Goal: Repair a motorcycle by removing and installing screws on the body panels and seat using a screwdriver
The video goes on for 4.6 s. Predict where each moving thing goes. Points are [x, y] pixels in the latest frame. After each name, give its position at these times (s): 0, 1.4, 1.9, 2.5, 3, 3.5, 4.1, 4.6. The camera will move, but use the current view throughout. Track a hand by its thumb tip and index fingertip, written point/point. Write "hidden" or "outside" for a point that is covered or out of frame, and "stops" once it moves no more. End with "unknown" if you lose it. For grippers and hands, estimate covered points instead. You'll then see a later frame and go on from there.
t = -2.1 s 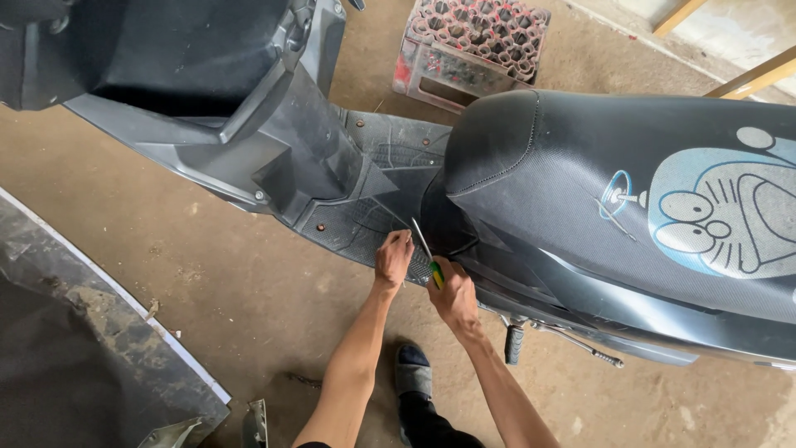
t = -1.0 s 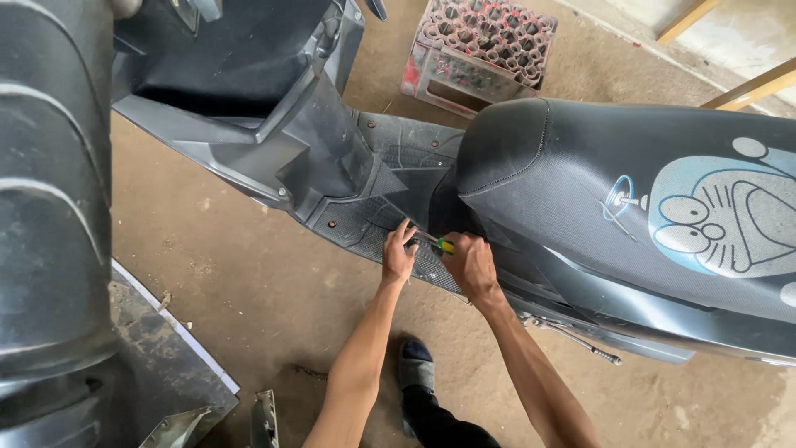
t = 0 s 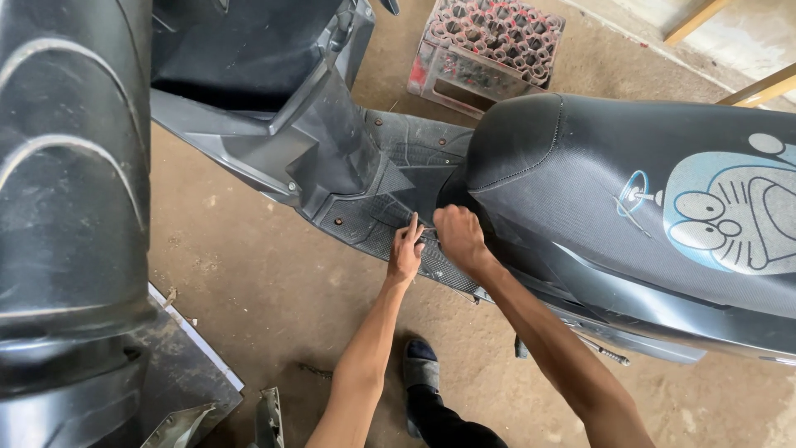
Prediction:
left hand: [424, 247]/[417, 214] [422, 249]/[421, 231] [422, 246]/[422, 225] [421, 258]/[423, 226] [423, 257]/[426, 230] [423, 259]/[425, 230] [425, 266]/[425, 235] [427, 270]/[428, 238]
right hand: [449, 220]/[446, 221] [419, 227]/[426, 190] [430, 218]/[427, 206] [434, 207]/[433, 202] [447, 215]/[445, 220] [446, 213]/[442, 214] [446, 212]/[447, 220] [450, 227]/[461, 224]

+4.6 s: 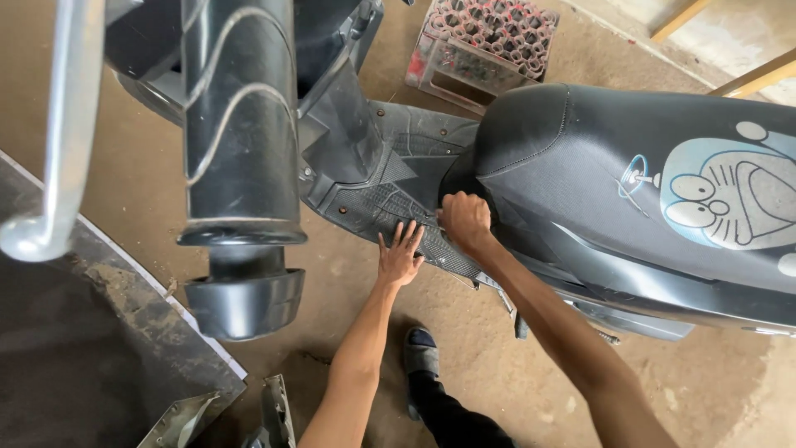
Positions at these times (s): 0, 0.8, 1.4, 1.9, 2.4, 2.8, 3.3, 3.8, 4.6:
right hand: [443, 216]/[454, 214] [441, 214]/[422, 200] [426, 216]/[421, 195] [426, 221]/[416, 194] [430, 219]/[422, 196] [429, 219]/[428, 196] [421, 216]/[416, 191] [416, 222]/[420, 206] [415, 212]/[424, 190]

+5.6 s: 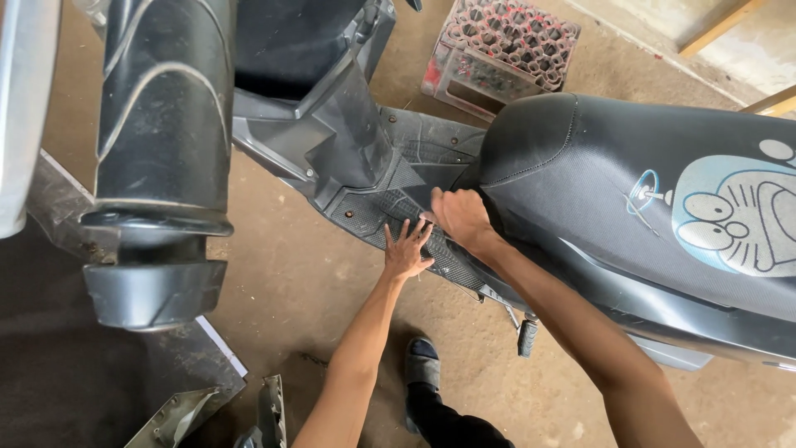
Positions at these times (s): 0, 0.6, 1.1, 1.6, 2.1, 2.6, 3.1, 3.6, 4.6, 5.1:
left hand: [430, 261]/[430, 227] [432, 258]/[429, 231] [431, 259]/[427, 233] [431, 261]/[431, 228] [431, 263]/[431, 228] [429, 264]/[429, 229] [430, 265]/[428, 229] [430, 267]/[430, 229] [430, 269]/[430, 230] [427, 276]/[426, 237]
right hand: [434, 217]/[445, 202] [423, 223]/[424, 210] [423, 226]/[418, 203] [431, 220]/[424, 199] [435, 219]/[441, 204] [434, 226]/[424, 215] [427, 217]/[433, 207] [437, 201]/[442, 210] [435, 211]/[447, 201] [442, 215]/[446, 216]

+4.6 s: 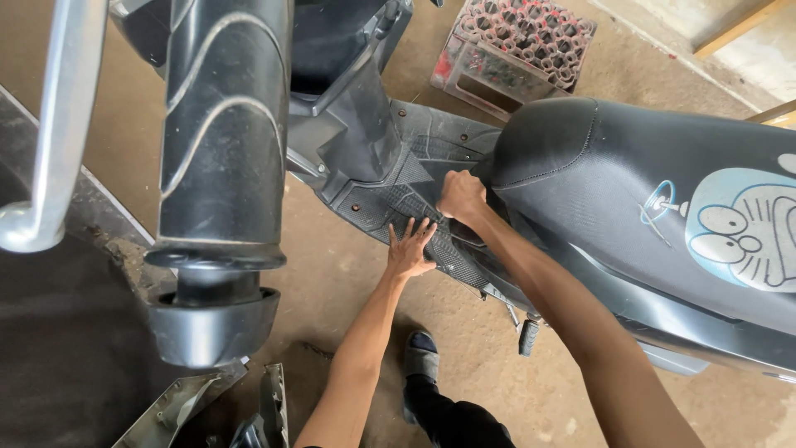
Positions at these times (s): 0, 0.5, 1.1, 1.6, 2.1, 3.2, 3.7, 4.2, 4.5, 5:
screwdriver with green and yellow handle: hidden hidden hidden [471, 277] [491, 317] [753, 401] outside outside outside outside
left hand: [432, 264]/[435, 225] [428, 271]/[430, 232] [427, 275]/[426, 241] [413, 304]/[409, 271] [426, 317]/[423, 282] [693, 419]/[728, 358] outside outside outside outside
right hand: [441, 207]/[454, 198] [448, 212]/[452, 213] [439, 234]/[436, 234] [472, 287]/[479, 280] [489, 331]/[496, 318] [747, 435]/[733, 405] outside outside outside outside

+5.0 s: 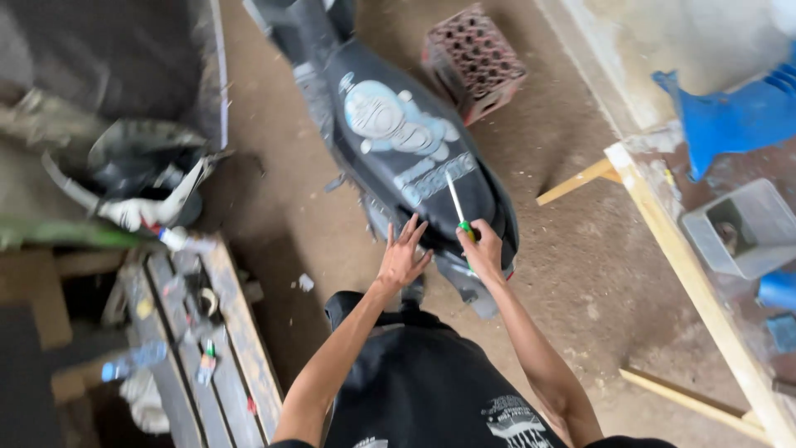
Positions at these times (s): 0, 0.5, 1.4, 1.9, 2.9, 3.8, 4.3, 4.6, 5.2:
screwdriver with green and yellow handle: [463, 221] [470, 287] [605, 329] [707, 323] [775, 180] [771, 140] outside stops
black scooter seat with Doraemon print: [404, 137] [404, 137] [404, 137] [404, 137] [404, 137] [404, 137] [404, 137] [404, 137] [433, 110]
left hand: [432, 253]/[427, 223] [400, 332]/[371, 304] [561, 338]/[537, 310] [669, 334]/[649, 300] [708, 185]/[706, 159] [730, 133]/[707, 112] [643, 140]/[622, 123] [561, 167]/[557, 154] [512, 208]/[493, 192]
right hand: [460, 231]/[466, 227] [467, 283]/[473, 279] [590, 330]/[594, 322] [681, 324]/[685, 319] [766, 167]/[758, 177] [740, 141]/[747, 153] outside [707, 79]/[708, 79] [520, 186]/[514, 157]

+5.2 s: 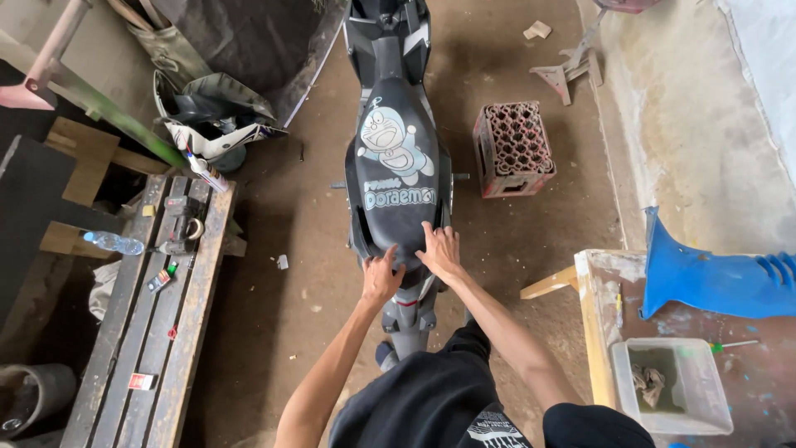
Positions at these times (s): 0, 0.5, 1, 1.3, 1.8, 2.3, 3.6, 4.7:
black scooter seat with Doraemon print: [397, 162] [400, 163] [397, 118] [379, 101] [380, 94] [380, 97] [388, 123] [398, 153]
left hand: [403, 268]/[395, 246] [406, 255]/[388, 244] [403, 192]/[394, 177] [386, 173]/[377, 153] [363, 181]/[357, 162] [356, 188]/[358, 171] [378, 195]/[370, 180] [377, 229]/[379, 240]
right hand: [418, 252]/[425, 225] [424, 257]/[428, 225] [432, 179]/[429, 155] [419, 134]/[418, 112] [418, 120]/[419, 98] [422, 125]/[419, 104] [431, 168]/[426, 151] [437, 220]/[433, 204]

